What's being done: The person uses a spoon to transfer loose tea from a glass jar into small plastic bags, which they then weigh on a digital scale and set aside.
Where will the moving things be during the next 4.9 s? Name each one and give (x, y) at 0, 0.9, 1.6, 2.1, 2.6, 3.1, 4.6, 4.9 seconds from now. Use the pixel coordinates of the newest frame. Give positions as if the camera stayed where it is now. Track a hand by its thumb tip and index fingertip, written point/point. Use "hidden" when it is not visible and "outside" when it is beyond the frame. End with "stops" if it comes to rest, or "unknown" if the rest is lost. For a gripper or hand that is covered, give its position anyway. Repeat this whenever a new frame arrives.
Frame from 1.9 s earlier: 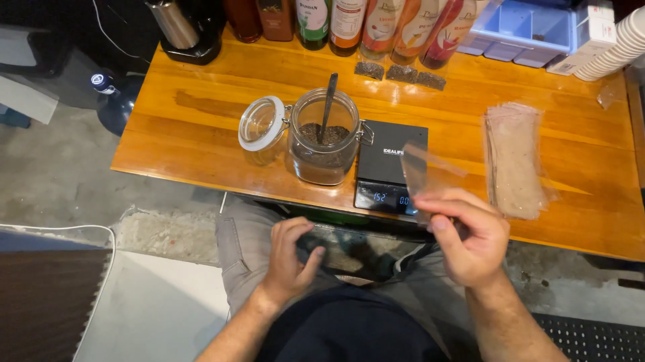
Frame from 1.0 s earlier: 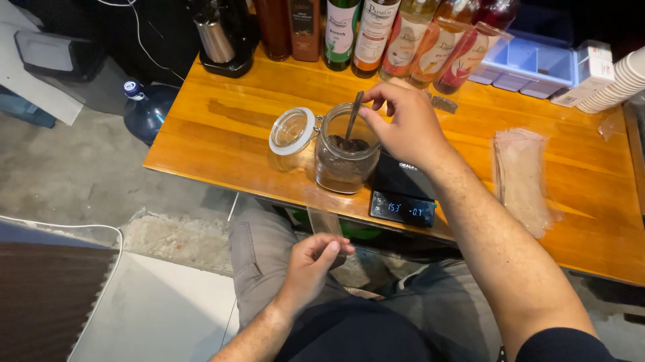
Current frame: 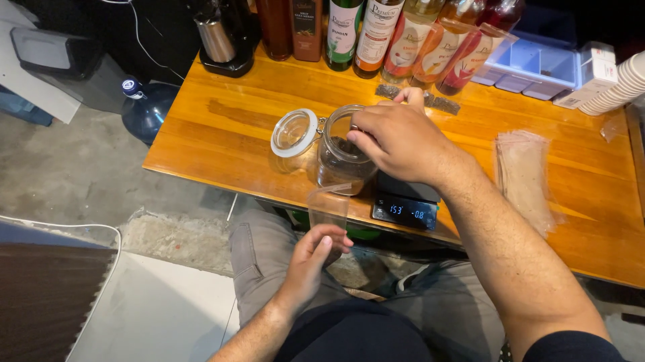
small clear plastic bag: (329, 219) (324, 215) (336, 207) (340, 205) (340, 206) (330, 210) (335, 205) (335, 206)
long metal spoon: (355, 131) (379, 128) (408, 111) (412, 113) (397, 139) (412, 98) (406, 122) (393, 132)
left hand: (330, 238)/(345, 234) (338, 240)/(340, 234) (349, 234)/(353, 231) (352, 235)/(358, 231) (353, 237)/(361, 230) (330, 231)/(342, 222) (336, 229)/(350, 225) (336, 231)/(353, 225)
right hand: (353, 132)/(370, 144) (399, 100)/(407, 123) (456, 83)/(446, 101) (464, 80)/(454, 99) (438, 105)/(433, 127) (464, 75)/(458, 95) (458, 90)/(446, 106) (440, 99)/(432, 118)

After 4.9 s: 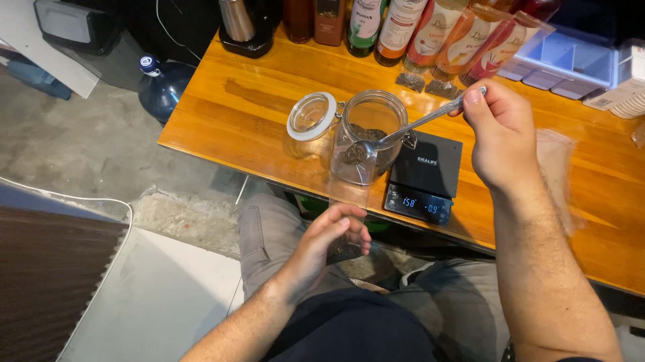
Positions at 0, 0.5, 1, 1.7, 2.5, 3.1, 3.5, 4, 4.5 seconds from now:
small clear plastic bag: (350, 196) (350, 196) (350, 198) (402, 212) (434, 210) (440, 206) (489, 150) (454, 161) (454, 161)
long metal spoon: (415, 124) (416, 124) (407, 110) (388, 125) stops
left hand: (349, 221)/(366, 217) (350, 221)/(367, 217) (346, 220)/(363, 212) (395, 242)/(408, 230) (415, 253)/(414, 243) (401, 256)/(407, 228) (360, 262)/(359, 261) stops
right hand: (469, 91)/(458, 111) (473, 88)/(460, 109) (460, 88)/(442, 109) (427, 211)/(424, 214) (468, 228)/(466, 209) (440, 223)/(440, 224) (471, 157)/(470, 157) (533, 191)/(548, 185) (484, 218)/(487, 215)

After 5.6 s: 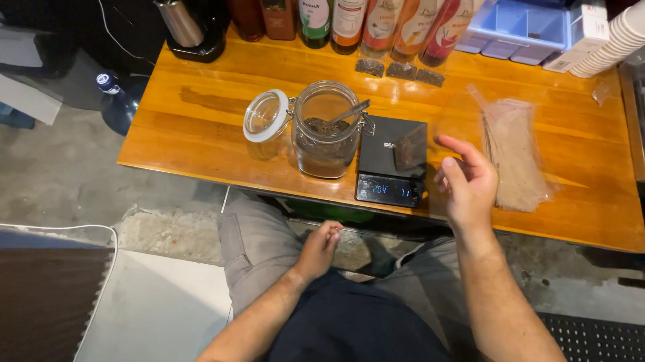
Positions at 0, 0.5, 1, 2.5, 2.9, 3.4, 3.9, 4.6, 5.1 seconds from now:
small clear plastic bag: (438, 136) (361, 236) (340, 259) (298, 246) (302, 240) (346, 254) (348, 260) (367, 274) (357, 276)
long metal spoon: (347, 114) (347, 114) (347, 114) (345, 128) (449, 122) (494, 257) (490, 283) (482, 281) (471, 284)
left hand: (337, 237)/(342, 230) (330, 274)/(352, 231) (335, 296)/(349, 286) (297, 288)/(305, 279) (307, 284)/(313, 284) (341, 300)/(352, 300) (341, 302)/(358, 296) (349, 320)/(368, 316) (348, 309)/(358, 312)
right hand: (445, 158)/(443, 140) (384, 267)/(368, 257) (374, 295)/(357, 281) (367, 92)/(352, 109) (548, 119)/(507, 116) (614, 283)/(571, 266) (627, 314)/(575, 284) (607, 315)/(555, 276) (582, 305)/(536, 275)

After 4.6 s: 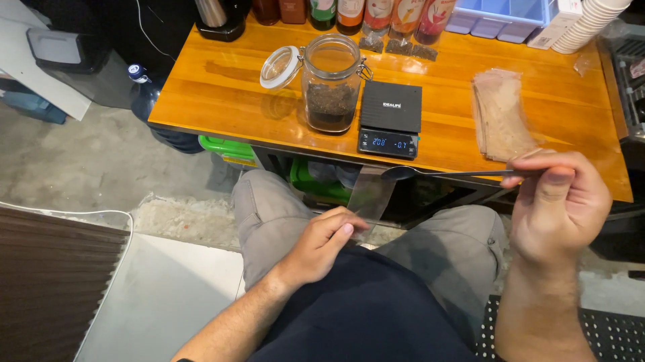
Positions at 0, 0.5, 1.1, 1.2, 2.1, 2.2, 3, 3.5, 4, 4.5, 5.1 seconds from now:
small clear plastic bag: (368, 201) (358, 206) (355, 203) (354, 210) (370, 210) (369, 210) (377, 202) (375, 208) (373, 204) (370, 197) (355, 188)
long metal spoon: (464, 174) (455, 181) (461, 186) (451, 190) (397, 200) (384, 200) (389, 197) (382, 200) (388, 196) (399, 180) (398, 157)
left hand: (351, 224)/(368, 227) (350, 222)/(359, 226) (347, 218)/(351, 220) (350, 219)/(352, 223) (354, 219)/(367, 211) (354, 216)/(369, 211) (362, 255)/(372, 209) (360, 252)/(373, 208) (357, 247)/(369, 206) (354, 242)/(362, 206) (345, 234)/(352, 197)
right hand: (560, 169)/(525, 164) (542, 168)/(510, 168) (557, 176)/(523, 174) (551, 179)/(517, 177) (432, 178)/(414, 186) (405, 179)/(390, 187) (409, 157)/(410, 174) (401, 165)/(402, 186) (412, 151)/(411, 174) (425, 134)/(412, 145) (427, 115)/(413, 127)

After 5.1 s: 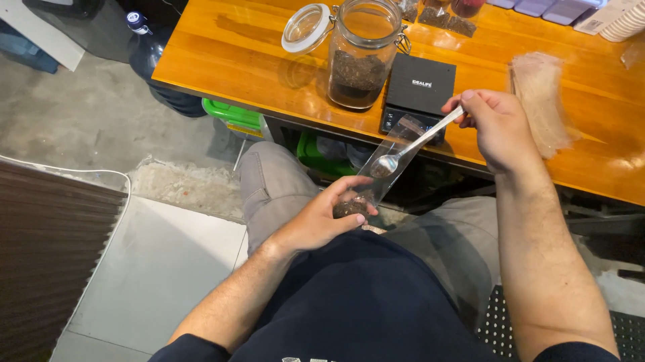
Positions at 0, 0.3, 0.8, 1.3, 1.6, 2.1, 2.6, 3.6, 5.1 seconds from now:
small clear plastic bag: (378, 171) (350, 163) (325, 147) (397, 146) (456, 105) (468, 60) (456, 83) (456, 83) (336, 158)
long metal spoon: (421, 140) (452, 53) (390, 26) stops
left hand: (364, 218)/(373, 180) (347, 206)/(349, 172) (334, 186)/(333, 165) (386, 196)/(381, 166) (380, 193)/(376, 170) (357, 195)/(351, 203) (354, 196)/(356, 195) (354, 196)/(357, 192) (339, 175)/(342, 177)
right hand: (464, 96)/(446, 109) (512, 20)/(501, 42) outside/(418, 13) (394, 158)/(398, 158) (446, 108)/(451, 113) (447, 62)/(456, 75) (518, 127)/(528, 125) (443, 243)/(449, 220) (415, 29)/(423, 0)

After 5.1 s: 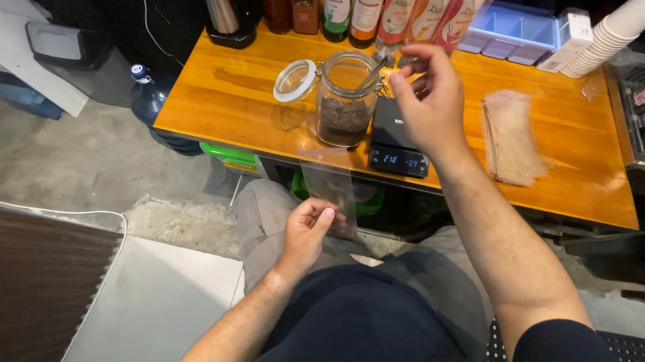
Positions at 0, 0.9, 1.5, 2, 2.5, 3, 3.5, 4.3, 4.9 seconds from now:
small clear plastic bag: (330, 193) (329, 191) (351, 198) (369, 201) (366, 209) (369, 204) (348, 194) (351, 177) (442, 87)
long metal spoon: (372, 74) (387, 49) (499, 135) (397, 186) (377, 203) (382, 196) (405, 120) (365, 69) (365, 69)
left hand: (332, 210)/(335, 212) (332, 212)/(333, 214) (338, 212)/(353, 211) (349, 220)/(366, 209) (346, 218)/(366, 210) (345, 217)/(365, 209) (332, 211)/(345, 196) (355, 211)/(350, 186) (354, 238)/(356, 224)
right hand: (391, 81)/(397, 58) (426, 27)/(414, 32) (584, 120)/(561, 121) (440, 143)/(417, 156) (394, 172)/(404, 184) (400, 156)/(403, 172) (447, 83)/(443, 102) (362, 182)/(360, 174) (447, 87)/(453, 89)

